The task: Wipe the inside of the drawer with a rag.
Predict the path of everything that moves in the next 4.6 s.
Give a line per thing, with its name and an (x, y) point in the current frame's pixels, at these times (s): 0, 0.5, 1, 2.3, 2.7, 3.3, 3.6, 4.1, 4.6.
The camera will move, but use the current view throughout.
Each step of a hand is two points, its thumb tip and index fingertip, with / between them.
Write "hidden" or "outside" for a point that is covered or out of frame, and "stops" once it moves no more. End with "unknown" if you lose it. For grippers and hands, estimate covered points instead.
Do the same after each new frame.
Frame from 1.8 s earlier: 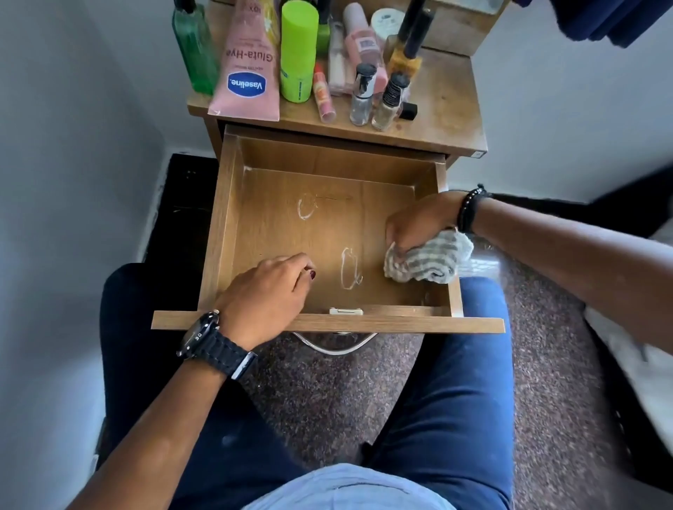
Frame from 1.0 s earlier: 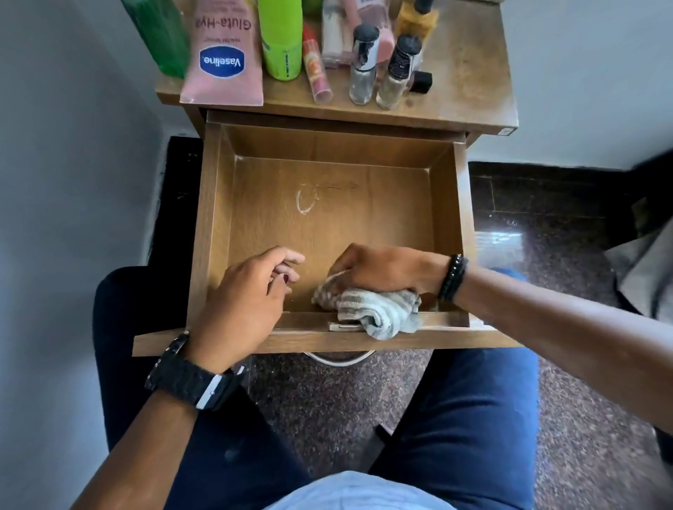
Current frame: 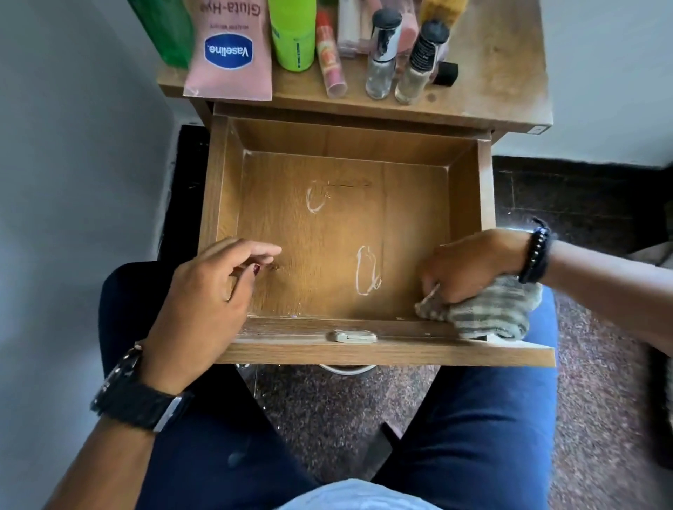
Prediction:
grey checked rag: (489, 309) (315, 315) (343, 308) (293, 279) (263, 301) (299, 222) (291, 303) (310, 230) (313, 202)
left hand: (255, 267)/(281, 244) (238, 261)/(258, 235) (202, 259)/(222, 230) (190, 250)/(206, 223) (190, 250)/(208, 224) (198, 252)/(216, 227) (202, 253)/(222, 229) (220, 258)/(236, 233) (224, 261)/(241, 235)
right hand: (419, 311)/(452, 312) (260, 296)/(256, 294) (283, 303)/(301, 301) (261, 233)/(246, 225) (257, 291)/(236, 302) (258, 175)/(244, 164) (270, 291)/(241, 307) (267, 204)/(253, 192) (282, 170)/(268, 162)

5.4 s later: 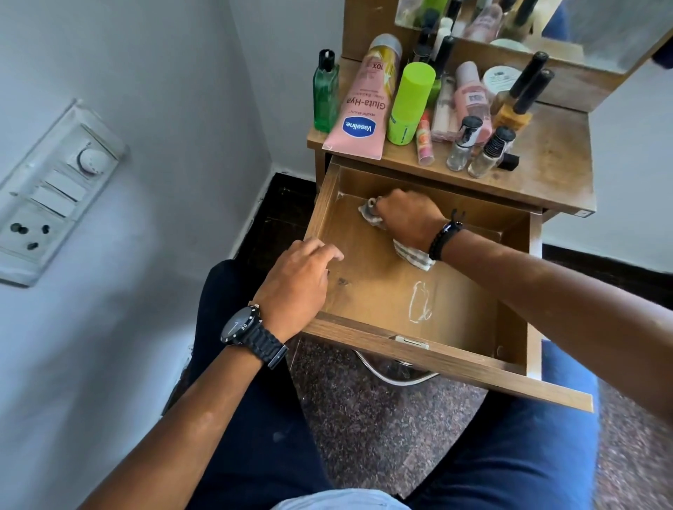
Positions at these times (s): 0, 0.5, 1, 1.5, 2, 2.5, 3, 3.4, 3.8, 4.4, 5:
grey checked rag: (408, 250) (413, 261) (429, 333) (430, 298) (430, 259) (452, 320) (470, 345) (470, 264) (495, 359) (494, 309) (503, 284)
left hand: (326, 265)/(343, 250) (341, 269)/(351, 257) (357, 272)/(355, 270) (365, 275)/(355, 281) (371, 274)/(362, 284) (373, 273)/(363, 282) (408, 280)/(389, 296) (413, 280)/(390, 296) (408, 284)/(391, 293) (419, 288)/(405, 287) (432, 288)/(405, 307)
right hand: (385, 210)/(382, 211) (389, 227)/(383, 223) (382, 314)/(365, 307) (391, 279)/(378, 268) (422, 220)/(425, 215) (415, 292)/(395, 283) (422, 329)/(403, 321) (458, 227)/(448, 222) (448, 336)/(425, 337) (463, 275)/(449, 268) (483, 235)/(479, 235)

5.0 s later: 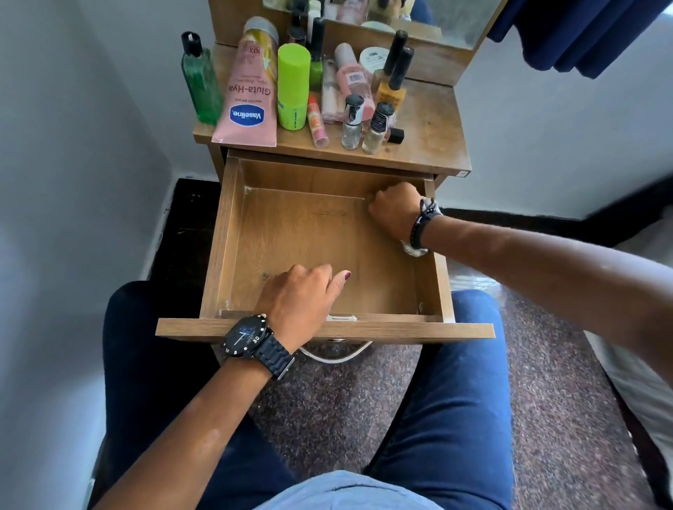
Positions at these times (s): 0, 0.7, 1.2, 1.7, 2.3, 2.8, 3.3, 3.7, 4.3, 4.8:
grey checked rag: (414, 247) (431, 313) (421, 304) (315, 301) (280, 232) (274, 244) (286, 299) (281, 282) (292, 212) (422, 238)
left hand: (349, 263)/(329, 286) (334, 272)/(325, 287) (271, 262)/(273, 238) (231, 253)/(235, 234) (213, 250)/(220, 234) (203, 252)/(207, 234) (199, 254)/(209, 240) (198, 254)/(207, 237) (229, 263)/(230, 235) (242, 263)/(246, 241)
right hand: (389, 206)/(387, 207) (389, 306)/(410, 307) (390, 290)/(404, 298) (287, 283)/(295, 298) (274, 208)/(263, 213) (254, 224)/(248, 228) (245, 300)/(255, 305) (255, 280)/(243, 289) (261, 199)/(258, 191) (394, 209)/(397, 202)

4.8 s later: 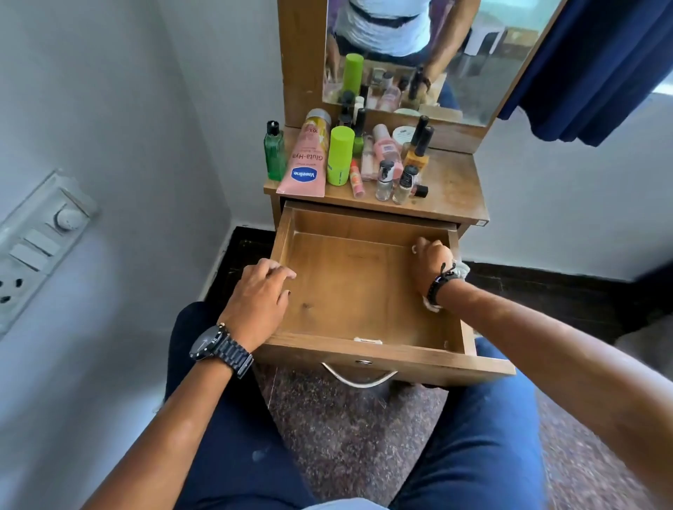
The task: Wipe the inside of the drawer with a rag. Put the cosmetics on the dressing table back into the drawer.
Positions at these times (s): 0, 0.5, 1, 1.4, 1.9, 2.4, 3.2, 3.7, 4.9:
grey checked rag: (447, 281) (430, 318) (415, 287) (422, 263) (448, 251) (491, 220) (477, 146) (467, 159) (472, 165)
left hand: (289, 287)/(294, 270) (303, 288)/(309, 271) (407, 252)/(401, 269) (431, 236)/(424, 237) (432, 235)/(451, 234) (467, 210)/(486, 204) (467, 175)/(477, 141) (458, 183)/(458, 174) (423, 118)/(432, 114)
right hand: (421, 253)/(424, 248) (416, 280)/(418, 273) (407, 260)/(414, 245) (436, 237)/(437, 214) (464, 241)/(473, 218) (500, 238)/(517, 192) (485, 178)/(471, 146) (460, 182)/(471, 155) (435, 128)/(436, 130)

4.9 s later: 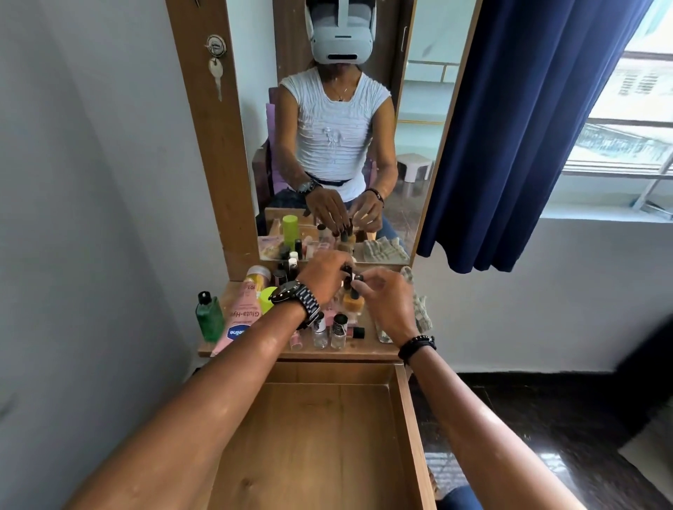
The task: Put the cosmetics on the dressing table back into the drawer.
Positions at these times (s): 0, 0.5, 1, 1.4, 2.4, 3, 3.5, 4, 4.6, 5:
orange nail polish bottle: (353, 299) (378, 343) (284, 418) (261, 389) (265, 386) stops
beige nail polish bottle with tall black cap: (346, 284) (342, 332) (237, 420) (241, 389) (244, 379) (241, 376) hidden hidden (238, 375) (238, 375)
clear silver nail polish bottle: (320, 333) (320, 333) (320, 333) (320, 333) (320, 333) (320, 333) (317, 332) (317, 335) (232, 398) (238, 388)
clear yellowish nail polish bottle: (339, 332) (339, 332) (339, 332) (339, 332) (339, 332) (339, 332) (337, 334) (337, 341) (264, 401) (251, 392)
left hand: (345, 271)/(353, 266) (342, 318)/(348, 297) (235, 410)/(243, 397) (232, 387)/(240, 373) (246, 405)/(243, 405) (252, 406)/(259, 398) (307, 323)/(310, 292) (321, 336)/(322, 310) (236, 401)/(236, 383) (242, 388)/(244, 367)
right hand: (354, 280)/(356, 281) (379, 316)/(386, 313) (288, 397)/(293, 397) (265, 379)/(268, 375) (272, 393)/(272, 378) (278, 394)/(279, 383) (331, 331)/(336, 310) (333, 339)/(335, 328) (263, 402)/(267, 386) (253, 395)/(257, 376)

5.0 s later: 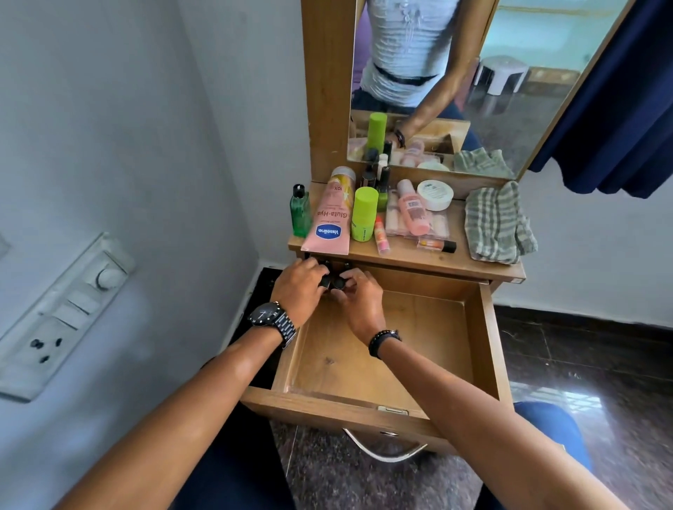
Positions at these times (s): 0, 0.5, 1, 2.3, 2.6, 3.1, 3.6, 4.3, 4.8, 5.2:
pink lip balm with red cap: (381, 236) (381, 236) (381, 236) (381, 267) (345, 301) (318, 314) (319, 306) (318, 312) (317, 317) (317, 317)
small lipstick tube with black cap: (436, 244) (436, 244) (436, 244) (444, 261) (418, 301) (359, 322) (335, 314) (327, 320) stops
left hand: (327, 284)/(329, 265) (329, 284)/(332, 265) (372, 213)/(365, 172) (386, 284)/(391, 279) (347, 325)/(349, 319) (320, 329)/(328, 335) (319, 324)/(323, 318) (345, 290)/(350, 281) (375, 215)/(365, 172) (378, 226)/(371, 194)
right hand: (336, 291)/(339, 276) (349, 303)/(346, 296) (386, 228)/(389, 231) (449, 266)/(446, 259) (417, 311)/(420, 307) (356, 328)/(355, 327) (337, 325)/(325, 317) (370, 297)/(363, 285) (412, 206)/(423, 203) (418, 214)/(436, 212)

